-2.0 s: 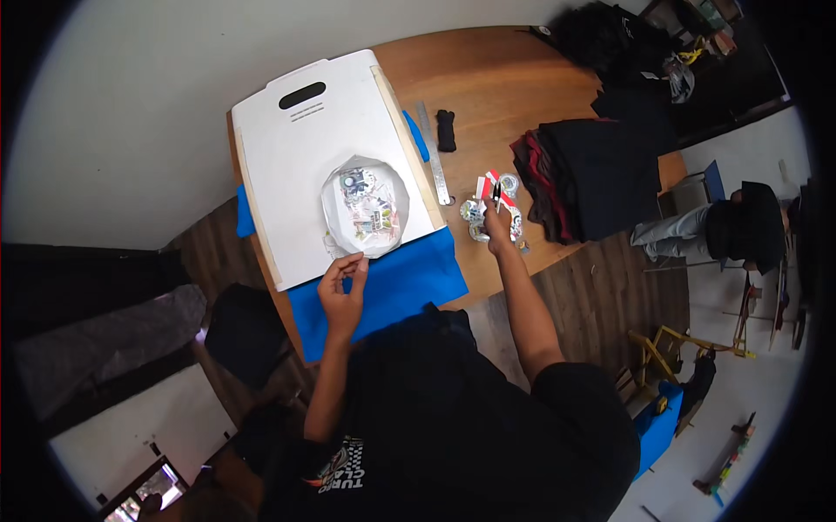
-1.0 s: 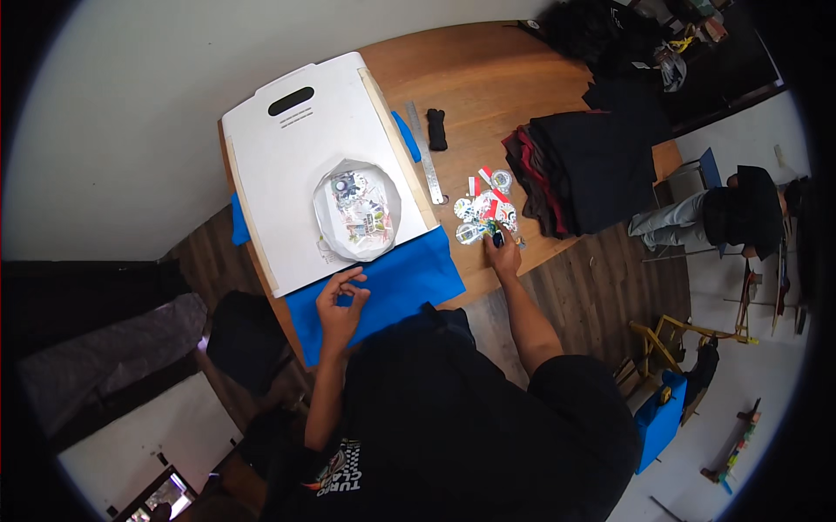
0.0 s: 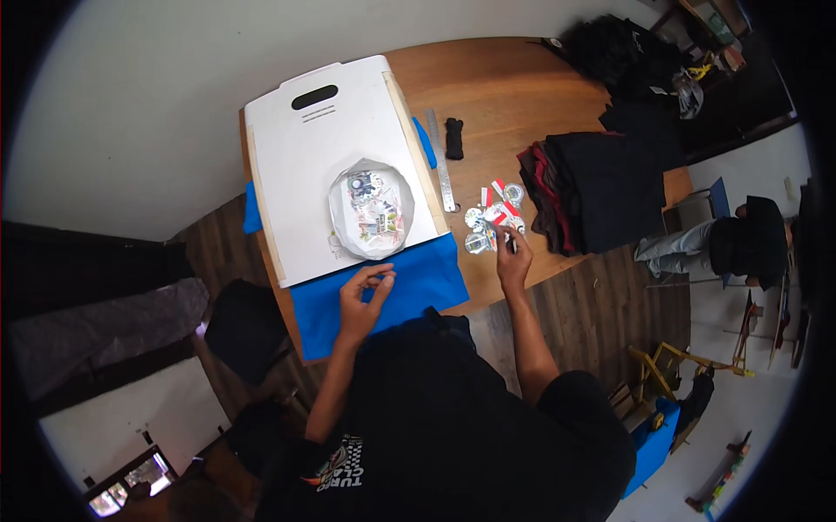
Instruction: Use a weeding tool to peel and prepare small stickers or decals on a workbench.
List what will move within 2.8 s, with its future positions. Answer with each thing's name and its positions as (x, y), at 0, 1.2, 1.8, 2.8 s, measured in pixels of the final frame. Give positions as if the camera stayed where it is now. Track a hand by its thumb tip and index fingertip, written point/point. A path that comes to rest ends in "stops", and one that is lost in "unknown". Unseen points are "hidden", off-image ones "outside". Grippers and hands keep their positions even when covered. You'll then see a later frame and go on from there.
black thread snips: (509, 241) (506, 241) (434, 220) (396, 251)
panda sticker with blue and yellow markings: (498, 235) (398, 250) (371, 236) (367, 248)
left hand: (383, 277)/(382, 264) (386, 253)/(384, 238) (361, 244)/(355, 229) (355, 254)/(343, 229)
right hand: (495, 226)/(496, 226) (490, 235)/(489, 237) (413, 218)/(418, 218) (405, 262)/(392, 279)

